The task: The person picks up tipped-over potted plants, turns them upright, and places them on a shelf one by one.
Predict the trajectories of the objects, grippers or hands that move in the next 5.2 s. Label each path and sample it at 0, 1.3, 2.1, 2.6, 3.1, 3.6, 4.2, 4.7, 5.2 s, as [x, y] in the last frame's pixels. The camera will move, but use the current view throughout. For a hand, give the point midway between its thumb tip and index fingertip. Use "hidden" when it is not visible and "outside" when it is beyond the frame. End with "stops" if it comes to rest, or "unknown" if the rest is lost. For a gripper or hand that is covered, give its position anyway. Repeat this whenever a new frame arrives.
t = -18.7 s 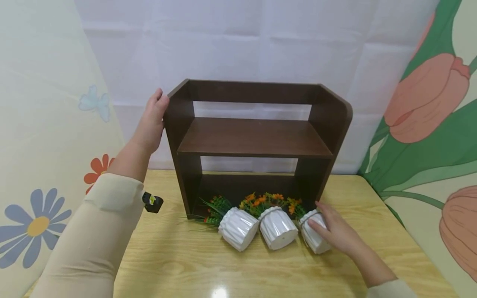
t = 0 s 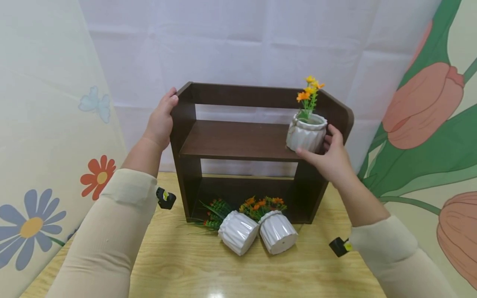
right hand: [308, 136] [296, 166] [285, 185] [278, 201] [272, 212] [268, 217] [264, 220] stops

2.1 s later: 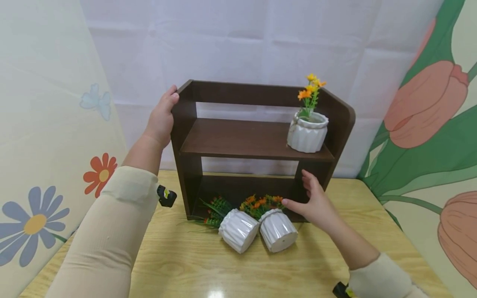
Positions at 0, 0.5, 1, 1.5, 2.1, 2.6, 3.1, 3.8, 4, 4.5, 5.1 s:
white ribbed pot with bushy yellow and orange flowers: [276, 226] [276, 226] [276, 226] [275, 225] [274, 225] [274, 225] [275, 226] [277, 228] [279, 230] [281, 233] [286, 237]
right hand: [285, 184] [278, 200] [273, 211] [268, 216] [264, 219] [264, 219] [266, 221] [271, 227] [272, 229] [276, 233] [281, 238]

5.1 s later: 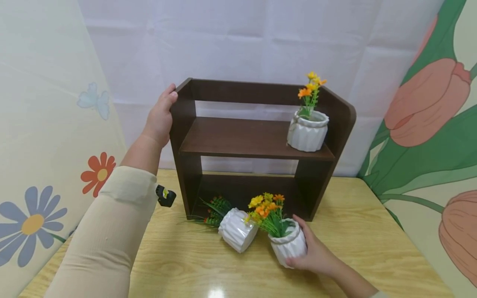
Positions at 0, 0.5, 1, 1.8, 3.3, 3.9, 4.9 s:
white ribbed pot with bushy yellow and orange flowers: [285, 237] [290, 240] [294, 242] [292, 239] [292, 238] [289, 227] [284, 197]
right hand: [281, 237] [286, 241] [292, 243] [287, 243] [286, 244] [284, 234] [279, 204]

